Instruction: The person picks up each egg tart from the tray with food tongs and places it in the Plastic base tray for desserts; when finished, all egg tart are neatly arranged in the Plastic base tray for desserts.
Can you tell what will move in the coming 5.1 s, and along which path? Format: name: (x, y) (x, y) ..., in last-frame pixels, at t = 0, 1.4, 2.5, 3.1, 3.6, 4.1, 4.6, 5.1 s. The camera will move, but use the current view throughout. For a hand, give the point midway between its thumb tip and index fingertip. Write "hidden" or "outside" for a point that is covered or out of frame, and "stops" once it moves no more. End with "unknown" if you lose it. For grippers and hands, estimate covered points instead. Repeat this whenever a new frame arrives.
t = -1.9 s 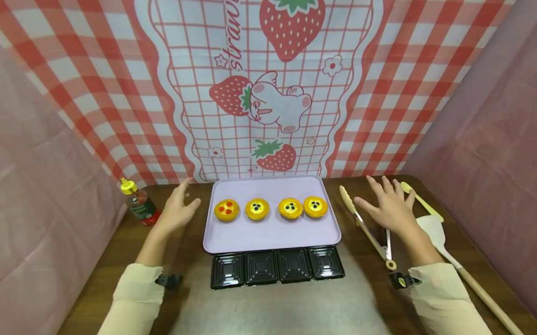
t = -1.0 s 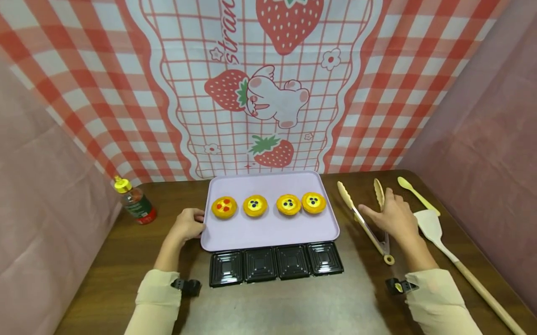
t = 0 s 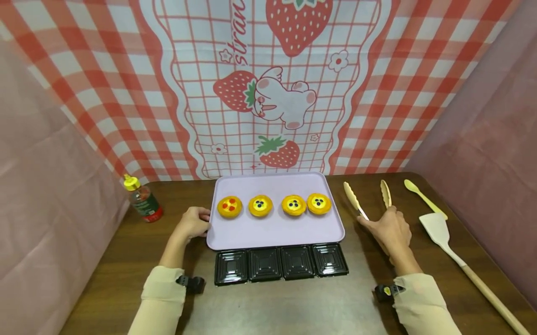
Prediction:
metal tongs with cream tips: (378, 223) (347, 211) (344, 212) (346, 211) (360, 221) (373, 239) (371, 258) (368, 262)
blueberry egg tart: (319, 204) (319, 204) (318, 203) (321, 201) (328, 209) (333, 227) (331, 248) (330, 254)
right hand: (372, 217) (348, 218) (345, 218) (349, 215) (364, 225) (376, 242) (373, 259) (371, 263)

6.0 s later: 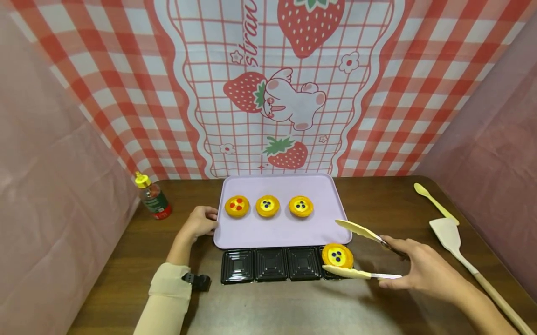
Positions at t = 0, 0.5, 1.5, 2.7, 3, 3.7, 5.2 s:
metal tongs with cream tips: (377, 259) (361, 226) (331, 212) (329, 212) (332, 211) (345, 229) (339, 259)
blueberry egg tart: (301, 207) (301, 207) (301, 207) (301, 207) (303, 207) (307, 224) (304, 260)
right hand: (379, 260) (367, 228) (334, 213) (331, 213) (334, 213) (347, 229) (341, 259)

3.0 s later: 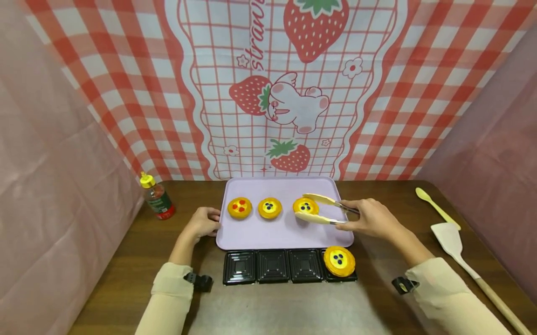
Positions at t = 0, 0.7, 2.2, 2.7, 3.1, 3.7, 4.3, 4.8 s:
metal tongs with cream tips: (335, 213) (347, 231) (341, 261) (343, 257) (344, 245) (317, 210) (297, 210) (293, 209)
blueberry egg tart: (305, 208) (309, 225) (306, 262) stops
right hand: (336, 215) (350, 231) (343, 261) (344, 256) (346, 244) (318, 211) (299, 210) (296, 211)

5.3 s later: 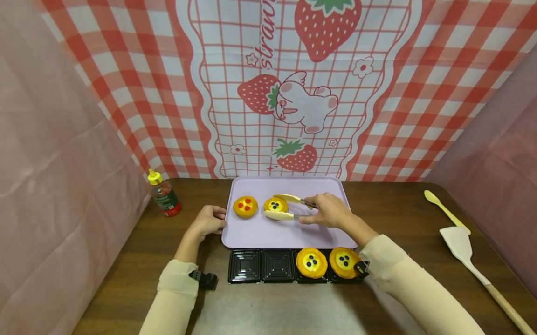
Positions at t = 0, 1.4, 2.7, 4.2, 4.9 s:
metal tongs with cream tips: (300, 209) (319, 237) (309, 258) (307, 248) (298, 215)
blueberry egg tart: (275, 207) (281, 237) (279, 262) stops
right hand: (301, 211) (319, 237) (313, 259) (309, 247) (298, 215)

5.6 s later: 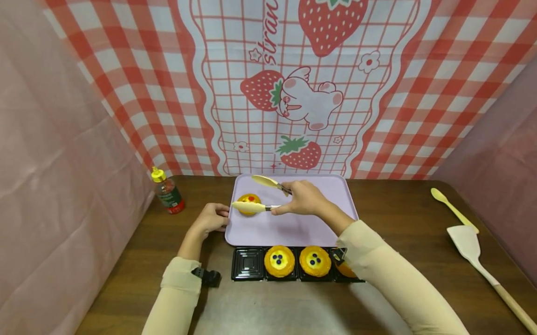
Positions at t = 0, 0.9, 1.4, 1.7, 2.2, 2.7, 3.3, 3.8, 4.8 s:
metal tongs with cream tips: (274, 197) (272, 206) (272, 205) (275, 204) (282, 212) (283, 231) (279, 247) (274, 255) (275, 252)
egg tart with red fruit: (249, 204) (249, 204) (249, 204) (251, 203) (254, 211) (249, 231) (248, 249) (245, 258) (247, 259)
right hand: (275, 202) (274, 207) (274, 207) (277, 206) (285, 214) (284, 233) (284, 246) (277, 254) (280, 250)

